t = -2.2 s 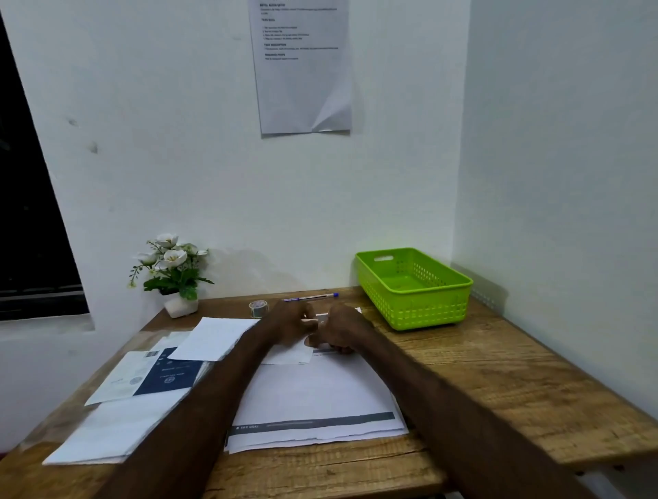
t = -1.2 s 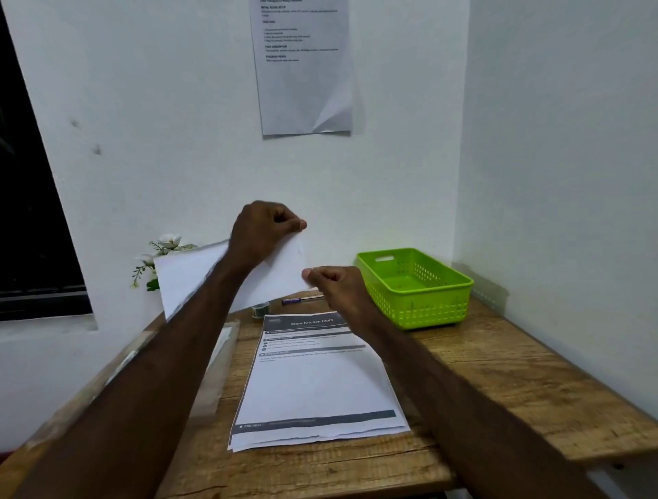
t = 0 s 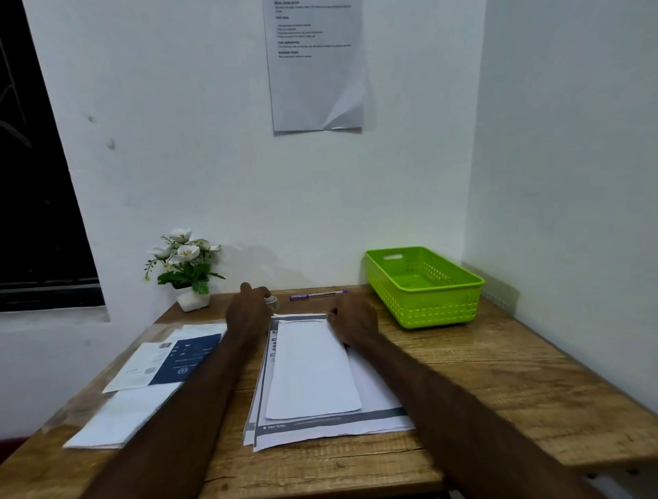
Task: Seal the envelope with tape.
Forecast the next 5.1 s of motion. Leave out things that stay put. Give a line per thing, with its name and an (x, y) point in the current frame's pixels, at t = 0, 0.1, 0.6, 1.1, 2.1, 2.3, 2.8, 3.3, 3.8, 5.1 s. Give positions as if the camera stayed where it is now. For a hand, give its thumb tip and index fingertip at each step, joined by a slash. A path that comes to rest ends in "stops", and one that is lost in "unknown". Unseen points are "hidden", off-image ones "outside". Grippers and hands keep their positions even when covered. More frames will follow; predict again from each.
small roll of sticker tape: (270, 302) (272, 303) (294, 282) (310, 284) (315, 284) (315, 284) (314, 286) (268, 299) hidden (260, 306)
left hand: (269, 307)/(266, 297) (271, 305)/(268, 298) (296, 281)/(290, 288) (311, 280)/(310, 287) (313, 279)/(314, 285) (312, 281)/(313, 285) (310, 284)/(312, 288) (264, 299)/(264, 295) (311, 279)/(305, 273) (326, 273)/(325, 286)
right hand: (337, 308)/(336, 311) (337, 308)/(335, 312) (319, 285)/(323, 287) (312, 282)/(314, 279) (323, 277)/(322, 282) (327, 276)/(324, 283) (343, 278)/(340, 277) (337, 281)/(336, 281) (328, 281)/(329, 286) (335, 270)/(328, 280)

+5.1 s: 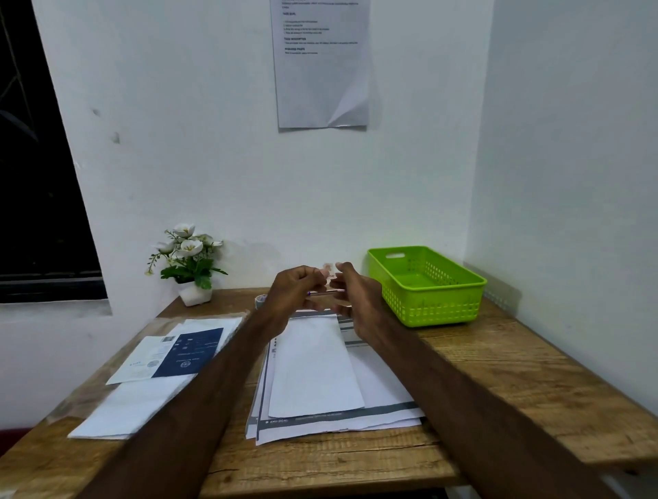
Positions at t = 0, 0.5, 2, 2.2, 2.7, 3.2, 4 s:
small piece of sticker tape: (330, 271) (336, 277) (330, 299) (327, 294) (330, 293) stops
left hand: (328, 270)/(327, 284) (315, 281)/(311, 292) (314, 299)/(313, 305) (313, 292)/(315, 296) (318, 289)/(321, 292) (317, 289)/(321, 291) (325, 288)/(323, 293)
right hand: (337, 267)/(330, 277) (336, 278)/(337, 285) (330, 304)/(333, 305) (321, 298)/(328, 303) (325, 292)/(337, 299) stops

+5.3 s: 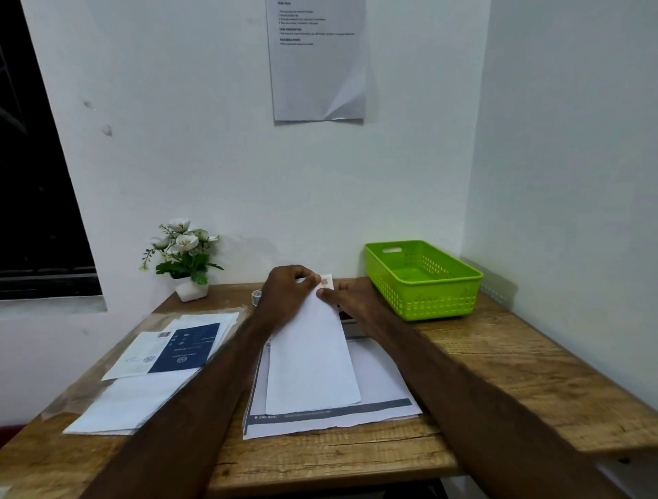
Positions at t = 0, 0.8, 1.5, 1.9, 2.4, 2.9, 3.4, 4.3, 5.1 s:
white envelope: (309, 344) (307, 346) (308, 345) (308, 344) (312, 335) (315, 335) (308, 331) (308, 319) (389, 223)
small piece of sticker tape: (326, 282) (326, 281) (327, 282) (328, 281) hidden hidden hidden (330, 253) hidden
left hand: (316, 277)/(315, 283) (316, 276)/(318, 283) (314, 276)/(316, 282) (314, 276)/(317, 283) (294, 271)/(287, 289) (302, 266)/(298, 279) (294, 259)/(287, 277) (281, 245)/(284, 265) (290, 293)/(285, 301)
right hand: (321, 295)/(320, 296) (324, 280)/(324, 290) (323, 292)/(316, 290) (325, 292)/(320, 290) (328, 277)/(326, 285) (334, 271)/(336, 282) (332, 271)/(327, 283) (331, 335)/(323, 327) (413, 228)/(406, 224)

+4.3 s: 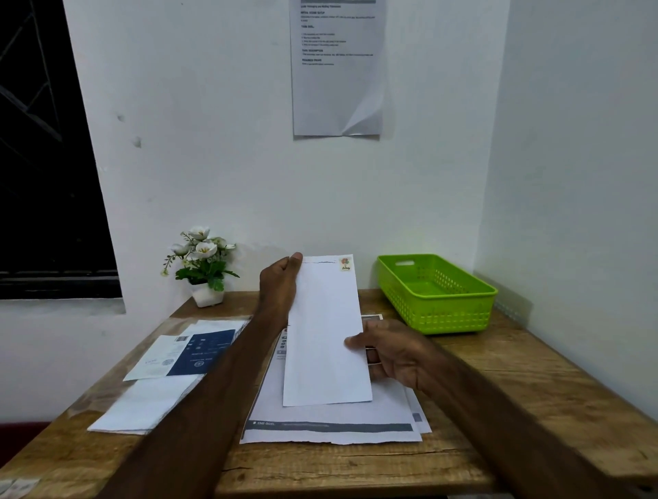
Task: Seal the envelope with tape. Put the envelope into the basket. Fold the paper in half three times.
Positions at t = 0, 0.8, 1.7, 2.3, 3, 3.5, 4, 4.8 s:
white envelope: (325, 329) (404, 236) (428, 289) stops
printed paper sheet: (334, 414) (334, 414) (334, 371) (334, 329) (334, 318) (333, 314) (329, 321) (332, 321)
left hand: (297, 255)/(300, 275) (304, 302)/(299, 310) (301, 328)/(285, 322) (289, 268)/(287, 273) (310, 288)/(313, 287) (296, 274)/(304, 274) (296, 261)/(303, 273) (308, 259)/(312, 258)
right hand: (345, 345)/(337, 337) (428, 242)/(420, 238) (348, 334)/(350, 325) (372, 273)/(387, 246) (376, 260)/(374, 252) (380, 265)/(366, 251) (379, 274)/(356, 265) (328, 251)/(328, 259)

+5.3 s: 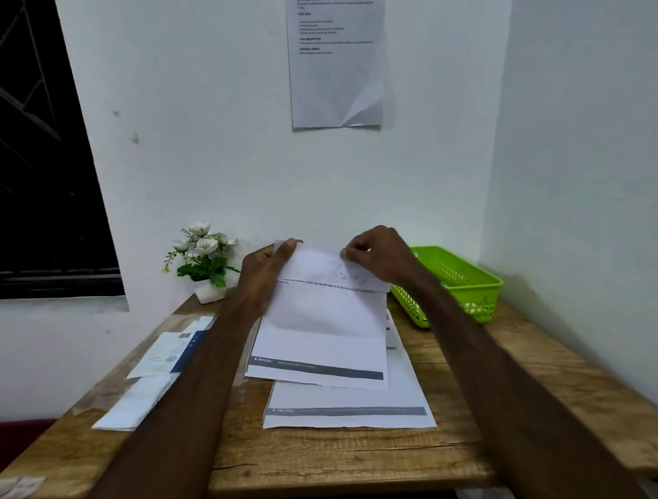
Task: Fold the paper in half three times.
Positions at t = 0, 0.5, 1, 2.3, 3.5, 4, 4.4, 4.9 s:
printed paper sheet: (324, 312) (330, 307) (342, 290) (337, 292) (331, 298) (317, 278) (325, 265) (322, 272)
left hand: (297, 243)/(301, 246) (290, 242)/(294, 246) (309, 274)/(308, 277) (295, 262)/(301, 263) (294, 232)/(300, 236) (265, 231)/(272, 233) (297, 269)/(296, 269) (266, 246)/(290, 259)
right hand: (345, 253)/(351, 262) (379, 247)/(379, 252) (375, 248)/(371, 245) (395, 270)/(365, 256) (344, 251)/(353, 268) (361, 255)/(358, 258) (370, 250)/(365, 244) (381, 266)/(364, 257)

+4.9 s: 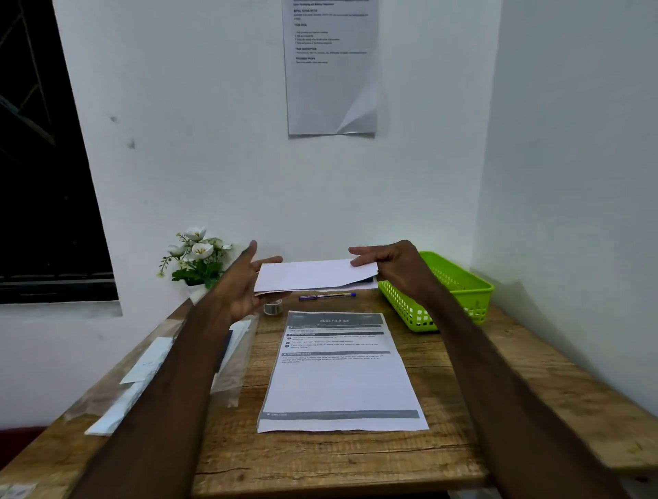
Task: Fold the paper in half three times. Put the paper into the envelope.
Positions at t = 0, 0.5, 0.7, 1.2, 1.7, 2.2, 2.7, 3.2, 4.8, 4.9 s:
printed paper sheet: (317, 276) (328, 290) (340, 301) (332, 295) (324, 317) (325, 339) stops
white envelope: (123, 399) (123, 399) (123, 399) (123, 399) (123, 399) (123, 399) (123, 399) (155, 401) (228, 289) (253, 266)
left hand: (262, 251)/(286, 264) (294, 263)/(299, 262) (314, 261)/(319, 267) (294, 255)/(302, 261) (287, 295)/(283, 306) (293, 298)/(281, 314) (284, 274)/(284, 287) (200, 290)/(194, 309) unknown
right hand: (376, 271)/(358, 262) (358, 255)/(352, 258) (329, 264)/(351, 285) (348, 276)/(369, 292) (373, 295)/(388, 301) (350, 289)/(354, 292) (260, 345)/(258, 345) (186, 424)/(187, 397) (322, 194)/(310, 196) (343, 196)/(333, 197)

